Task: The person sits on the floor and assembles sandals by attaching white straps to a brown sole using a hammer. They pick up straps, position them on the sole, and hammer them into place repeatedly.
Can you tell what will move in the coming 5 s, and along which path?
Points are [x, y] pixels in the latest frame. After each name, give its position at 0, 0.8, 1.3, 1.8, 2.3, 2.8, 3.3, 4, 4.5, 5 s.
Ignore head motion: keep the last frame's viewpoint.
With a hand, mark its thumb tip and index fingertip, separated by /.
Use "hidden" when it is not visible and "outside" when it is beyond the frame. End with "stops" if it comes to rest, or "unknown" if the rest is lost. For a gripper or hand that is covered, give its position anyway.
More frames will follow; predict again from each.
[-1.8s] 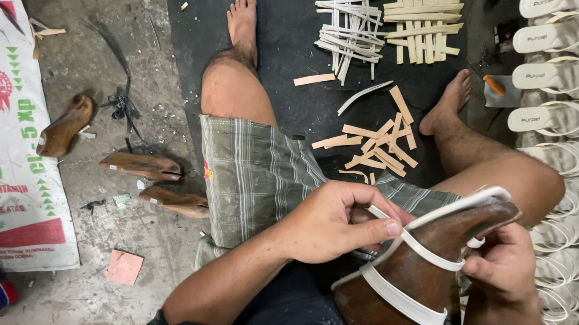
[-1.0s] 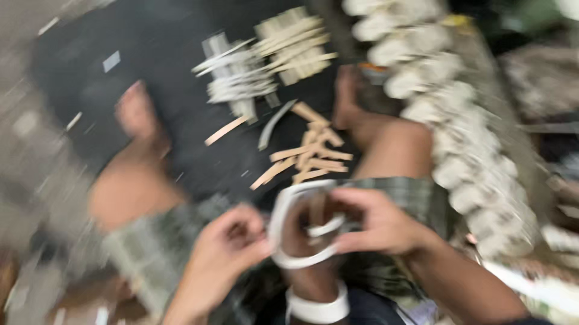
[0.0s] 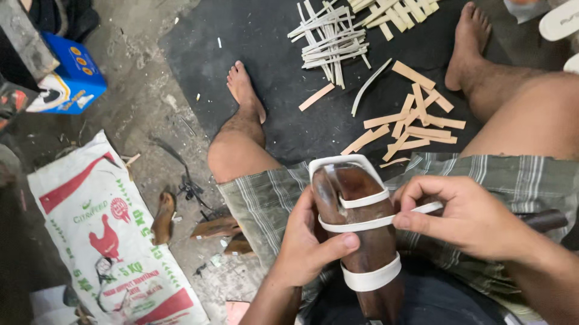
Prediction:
brown wooden shoe last: [362, 239] [358, 249] [342, 199] [335, 152] [351, 180] [341, 223] [380, 240] [371, 219] [371, 221] [353, 233]
white multi-strap sandal: [359, 226] [355, 246] [340, 191] [335, 147] [349, 168] [339, 213] [380, 223] [370, 206] [372, 208] [355, 220]
thin curved white strap: [368, 84] [368, 84] [368, 84] [368, 86] [317, 141] hidden hidden [376, 234] [369, 234] [350, 237]
thin straight white strap: hidden hidden hidden [383, 104] [326, 161] [380, 78] [352, 107] stops
left hand: [352, 233]/[338, 176] [362, 267]/[341, 201] [334, 197]/[330, 165] [330, 146]/[330, 137] [341, 174]/[345, 155] [336, 232]/[341, 189] [372, 241]/[374, 200] [363, 225]/[363, 186] [341, 221]/[359, 193] [313, 219]/[345, 201]
right hand: [400, 219]/[403, 216] [403, 235]/[388, 231] [372, 172]/[356, 168] [354, 84]/[359, 90] [368, 154]/[367, 154] [375, 111]/[365, 90] [392, 188]/[371, 147] [434, 230]/[435, 233] [423, 229]/[422, 226] [401, 229]/[391, 228]

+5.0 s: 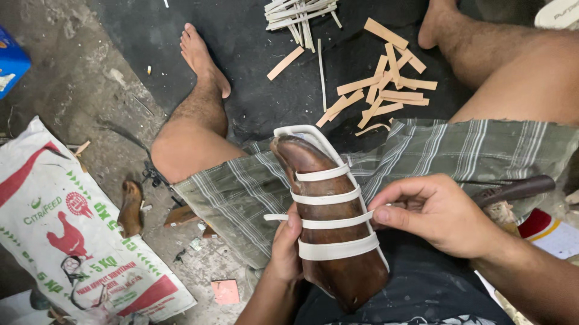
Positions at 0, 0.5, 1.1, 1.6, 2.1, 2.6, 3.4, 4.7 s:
brown wooden shoe last: [333, 221] [336, 250] [393, 223] [366, 203] [371, 230] [434, 215] outside hidden
white multi-strap sandal: [335, 208] [337, 243] [385, 205] [355, 195] [362, 214] [397, 204] [469, 280] [329, 120]
thin curved white strap: [330, 224] [336, 265] [357, 224] [329, 236] [296, 250] [364, 228] outside hidden
cobbler's hammer: [502, 212] [502, 212] [502, 212] [502, 212] [502, 212] hidden hidden [413, 180]
left hand: [289, 213]/[322, 186] [300, 257]/[329, 209] [362, 223]/[350, 183] [514, 313]/[486, 233] [309, 235]/[309, 229] [349, 212]/[374, 206] [415, 309]/[452, 252] [326, 145]/[279, 71]
right hand: [382, 213]/[372, 212] [383, 237]/[376, 226] [417, 105]/[400, 106] [366, 123]/[369, 125] [365, 122]/[367, 121] [492, 91]/[453, 107] outside [381, 169]/[372, 159]

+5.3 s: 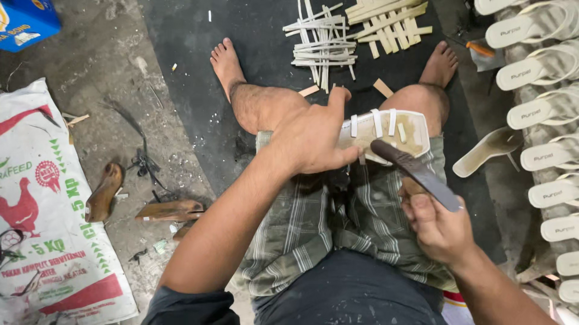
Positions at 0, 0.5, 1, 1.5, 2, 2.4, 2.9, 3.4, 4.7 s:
brown wooden shoe last: hidden [281, 141] [281, 140] [280, 140] [340, 132] [337, 129] [337, 130] hidden [351, 126]
cobbler's hammer: [418, 188] [412, 184] [446, 226] [403, 173] [565, 278] [420, 183] [486, 198] [450, 208] [431, 200]
left hand: [355, 149]/[339, 94] [359, 167]/[353, 107] [364, 168]/[354, 113] [360, 160]/[356, 99] [313, 138]/[301, 131] [316, 133]/[305, 126] [315, 133]/[305, 127] [316, 129]/[307, 124] [319, 132]/[311, 122]
right hand: [416, 196]/[402, 192] [414, 198]/[406, 192] [405, 196]/[401, 193] [406, 189]/[402, 195] [500, 219]/[478, 221] [428, 207]/[417, 213] [457, 201]/[431, 207] [432, 220]/[413, 223] [426, 211]/[424, 210]

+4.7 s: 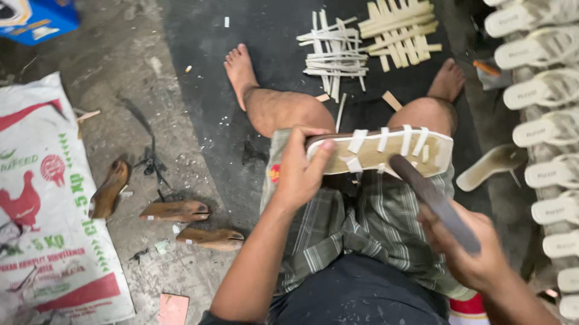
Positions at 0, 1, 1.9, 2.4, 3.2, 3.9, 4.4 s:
brown wooden shoe last: [362, 135] [333, 215] [357, 146] [346, 143] [358, 148] [370, 143] [379, 139]
white multi-strap sandal: [380, 153] [361, 216] [367, 163] [368, 166] [365, 171] [375, 177] [375, 130]
cobbler's hammer: [436, 212] hidden [444, 246] stops
flat tan strip: hidden hidden [503, 161] [358, 169] [358, 171] [374, 177] hidden
left hand: [330, 140]/[322, 130] [266, 203]/[260, 197] [314, 155]/[307, 138] [331, 154]/[317, 134] [338, 163]/[314, 141] [388, 197]/[400, 131] [354, 114]/[393, 97]
right hand: [431, 222]/[428, 222] [368, 141]/[369, 138] [511, 165]/[511, 161] [385, 169]/[382, 159] [391, 175]/[396, 145] [403, 182]/[397, 144] [372, 219]/[408, 170]

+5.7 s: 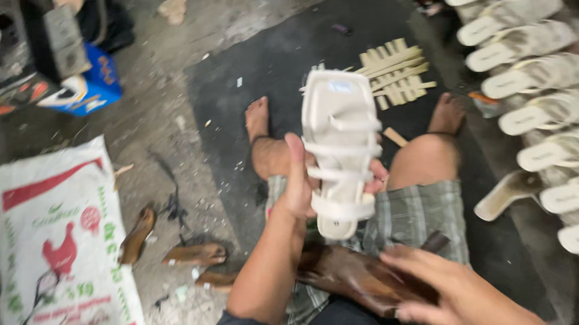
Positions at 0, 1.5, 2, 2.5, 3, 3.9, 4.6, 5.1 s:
brown wooden shoe last: [362, 278] [378, 289] [378, 289] [378, 289] [395, 232] [389, 272] [383, 286] [372, 284]
white sandal sole with toe strap: [507, 193] [507, 193] [505, 199] [415, 184] [266, 176] [372, 230] [376, 254] [369, 250]
left hand: [280, 137]/[370, 145] [330, 178]/[334, 168] [324, 212]/[323, 193] [448, 194]/[423, 156] [248, 175]/[273, 144] [348, 230]/[413, 235] [375, 261]/[368, 222] [366, 256]/[356, 219]
right hand: [408, 307]/[392, 258] [502, 179]/[495, 181] [485, 204]/[488, 206] [458, 281]/[475, 268] [423, 261]/[425, 231] [418, 207]/[409, 195] [397, 228]/[375, 215] [412, 238]/[377, 231]

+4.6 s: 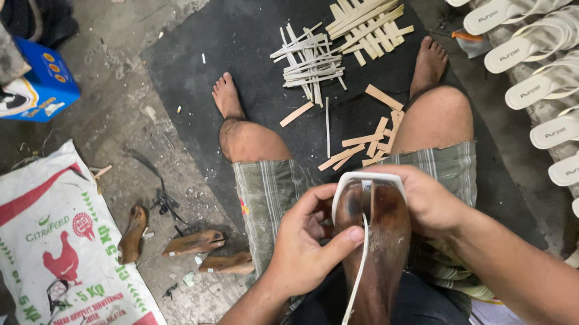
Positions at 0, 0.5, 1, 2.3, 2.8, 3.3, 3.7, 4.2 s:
brown wooden shoe last: [373, 253] [361, 253] [360, 248] [349, 262] [347, 283] [341, 273] [341, 221] [344, 162]
white sandal sole with toe strap: [362, 221] [354, 219] [352, 208] [344, 225] [341, 260] [338, 244] [339, 198] [341, 147]
left hand: [361, 231]/[350, 189] [350, 227]/[336, 188] [351, 217]/[335, 182] [341, 225]/[333, 196] [342, 270]/[335, 224] [342, 255]/[322, 217] [335, 212]/[333, 175] [311, 132]/[304, 129]
right hand: [382, 191]/[358, 180] [399, 198]/[362, 196] [408, 267]/[375, 247] [394, 219]/[383, 216] [384, 255]/[374, 247] [381, 263]/[360, 242] [362, 212]/[339, 197] [352, 48]/[354, 48]

